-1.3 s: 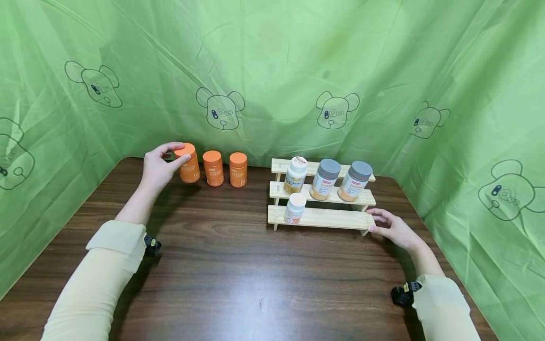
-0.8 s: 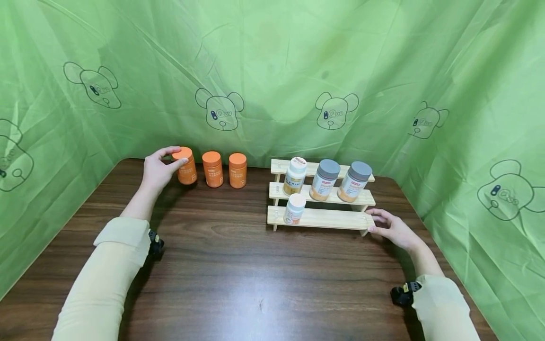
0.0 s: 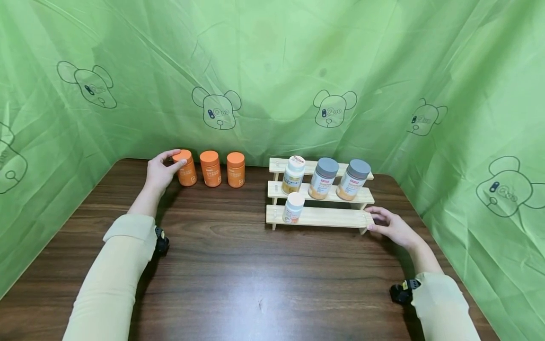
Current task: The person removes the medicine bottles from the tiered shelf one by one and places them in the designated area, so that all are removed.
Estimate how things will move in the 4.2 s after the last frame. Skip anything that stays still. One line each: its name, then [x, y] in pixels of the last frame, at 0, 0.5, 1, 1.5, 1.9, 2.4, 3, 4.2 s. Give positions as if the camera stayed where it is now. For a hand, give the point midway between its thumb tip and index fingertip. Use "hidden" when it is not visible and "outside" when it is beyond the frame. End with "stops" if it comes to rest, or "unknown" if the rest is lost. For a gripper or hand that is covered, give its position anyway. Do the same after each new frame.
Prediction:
left hand: [179, 154] [176, 152] [184, 153] [203, 155] [222, 157] [243, 159] [272, 162] [300, 159]

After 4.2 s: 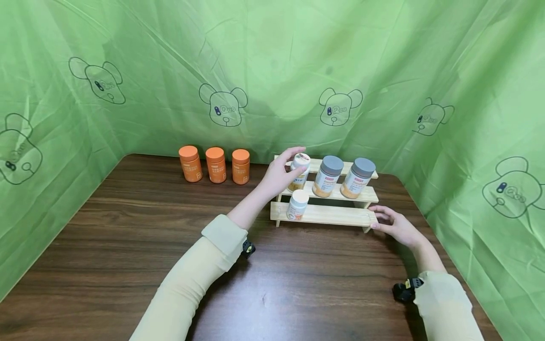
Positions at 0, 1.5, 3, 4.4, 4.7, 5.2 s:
white bottle with gold and blue label: [299, 171] [292, 172] [258, 178] [239, 185] stops
left hand: [305, 157] [298, 161] [262, 167] [239, 174] [239, 176] [242, 180]

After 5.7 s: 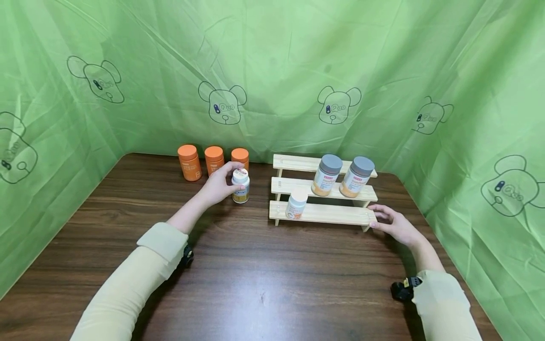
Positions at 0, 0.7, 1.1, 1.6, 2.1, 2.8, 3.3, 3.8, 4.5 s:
left hand: [241, 177] [245, 168] [256, 162] [274, 156] [294, 156] [317, 161] [324, 162] [330, 162] [334, 165]

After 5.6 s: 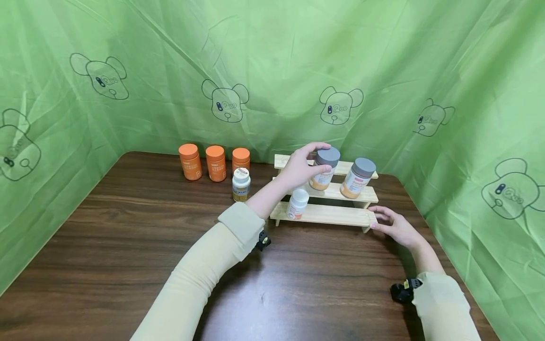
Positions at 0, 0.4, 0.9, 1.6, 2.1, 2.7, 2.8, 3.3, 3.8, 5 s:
gray-capped bottle with white and orange label: [324, 169] [320, 163] [313, 162] [298, 159] [274, 155] [243, 152] [238, 153] [222, 164] [214, 174] [213, 182]
left hand: [331, 156] [327, 150] [321, 147] [304, 143] [276, 138] [243, 140] [238, 141] [219, 152] [211, 162] [210, 171]

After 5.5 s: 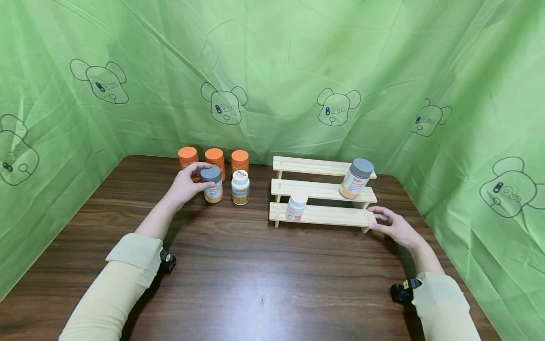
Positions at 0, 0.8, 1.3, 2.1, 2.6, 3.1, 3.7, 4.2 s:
left hand: [209, 174] [209, 165] [219, 158] [244, 150] [265, 150] [293, 157] [319, 168] [339, 169]

